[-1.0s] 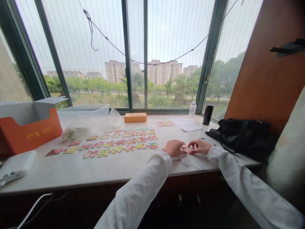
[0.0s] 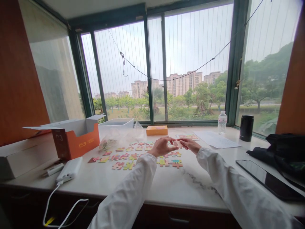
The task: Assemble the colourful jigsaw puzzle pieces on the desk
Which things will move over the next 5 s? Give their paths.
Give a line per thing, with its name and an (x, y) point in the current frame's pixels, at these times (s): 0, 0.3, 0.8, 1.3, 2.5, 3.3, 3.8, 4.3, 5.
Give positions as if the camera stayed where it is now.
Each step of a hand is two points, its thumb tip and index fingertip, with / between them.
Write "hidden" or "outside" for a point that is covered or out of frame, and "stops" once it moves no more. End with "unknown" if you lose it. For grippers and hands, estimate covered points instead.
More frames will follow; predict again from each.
pink and orange jigsaw piece: (177, 144) (176, 147) (177, 149) (176, 149) (173, 147) (172, 146) (158, 150) (124, 162) (105, 164)
left hand: (179, 149)/(177, 142) (176, 152)/(175, 143) (176, 153)/(175, 145) (176, 154)/(175, 149) (176, 152)/(172, 144) (173, 151)/(171, 142) (159, 157)/(156, 144) (124, 167)/(122, 159) (104, 170)/(104, 163)
right hand: (178, 141)/(176, 142) (177, 144)/(173, 145) (177, 145)/(176, 145) (177, 147)/(175, 146) (175, 151)/(175, 145) (175, 150)/(174, 143) (161, 157)/(162, 146) (127, 168)/(129, 157) (109, 171)/(110, 163)

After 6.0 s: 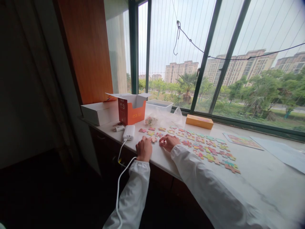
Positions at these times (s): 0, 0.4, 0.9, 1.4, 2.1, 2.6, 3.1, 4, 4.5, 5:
left hand: (151, 141)/(153, 140) (151, 141)/(151, 141) (151, 141)/(152, 141) (152, 138)/(152, 139) (181, 151)/(178, 157) (180, 150)/(178, 157) (179, 149)/(177, 155) (176, 147)/(175, 153) stops
right hand: (160, 144)/(159, 143) (160, 144)/(160, 143) (159, 143)/(159, 141) (183, 138)/(183, 138) (288, 190)/(299, 199) outside outside outside outside outside

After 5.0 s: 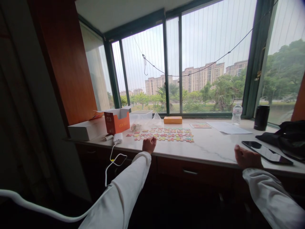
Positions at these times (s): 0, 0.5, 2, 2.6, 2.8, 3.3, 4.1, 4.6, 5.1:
left hand: (154, 137)/(155, 143) (155, 137)/(155, 143) (154, 137)/(154, 143) (154, 137)/(154, 143) (155, 137)/(155, 143) (155, 137)/(155, 143) (154, 128)/(153, 132) (152, 130)/(153, 128) (154, 130)/(153, 129)
right hand: (235, 147)/(234, 154) (234, 148)/(236, 155) (252, 147)/(247, 153) (256, 147)/(251, 153) (256, 147)/(252, 153) (250, 147)/(246, 153) (185, 133)/(191, 138) (163, 128)/(166, 129) (155, 130)/(157, 127)

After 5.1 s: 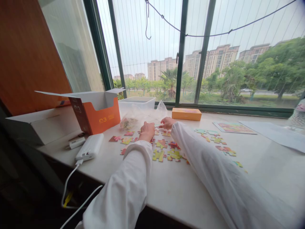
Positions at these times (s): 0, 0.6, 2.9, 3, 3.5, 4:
pale green jigsaw piece: (158, 127) (161, 123) hidden (232, 139) stops
left hand: (156, 130)/(154, 127) (155, 126)/(156, 123) (236, 156)/(222, 134) (233, 158)/(219, 133) (229, 143)/(221, 140) (224, 140)/(216, 140)

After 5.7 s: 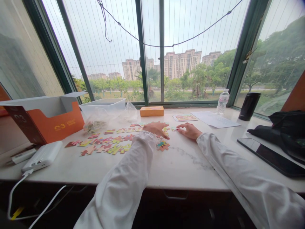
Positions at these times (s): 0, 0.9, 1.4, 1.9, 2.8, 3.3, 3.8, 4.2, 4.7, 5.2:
red and pink jigsaw piece: hidden hidden hidden hidden (133, 125) (131, 127) (130, 124) (142, 125) (176, 125) (183, 129)
left hand: (169, 138)/(169, 125) (169, 132)/(174, 127) (164, 126)/(169, 121) (128, 125)/(127, 123) (129, 129)/(132, 126) (128, 129)/(131, 127) (133, 125)/(135, 121) (146, 130)/(147, 123) (174, 128)/(175, 121) (168, 131)/(175, 131)
right hand: (179, 131)/(176, 128) (178, 130)/(177, 128) (179, 130)/(177, 127) (171, 129)/(169, 128) (136, 128)/(136, 125) (134, 129)/(134, 126) (133, 125)/(135, 124) (148, 127)/(148, 124) (181, 127)/(179, 124) (184, 130)/(181, 129)

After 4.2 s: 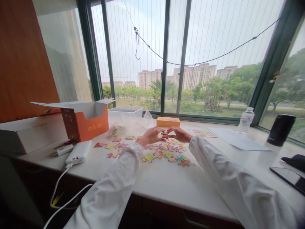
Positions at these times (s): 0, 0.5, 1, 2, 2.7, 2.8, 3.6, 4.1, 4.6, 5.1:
red and pink jigsaw piece: (165, 135) (200, 140) (205, 145) (202, 144) (201, 144) (202, 144) (199, 146) stops
left hand: (166, 140)/(166, 133) (195, 142)/(195, 135) (187, 144)/(194, 145) (188, 143)/(193, 144) (187, 143)/(193, 143) (187, 143)/(193, 143) (160, 136)/(163, 130) (156, 136)/(158, 132) (156, 136)/(158, 131) (157, 130)/(156, 125)
right hand: (168, 137)/(168, 134) (203, 142)/(200, 139) (205, 146)/(201, 144) (205, 143)/(200, 141) (206, 142)/(201, 141) (206, 142)/(201, 141) (203, 144)/(199, 142) (200, 146)/(196, 144) (200, 146)/(196, 145) (201, 144)/(197, 142)

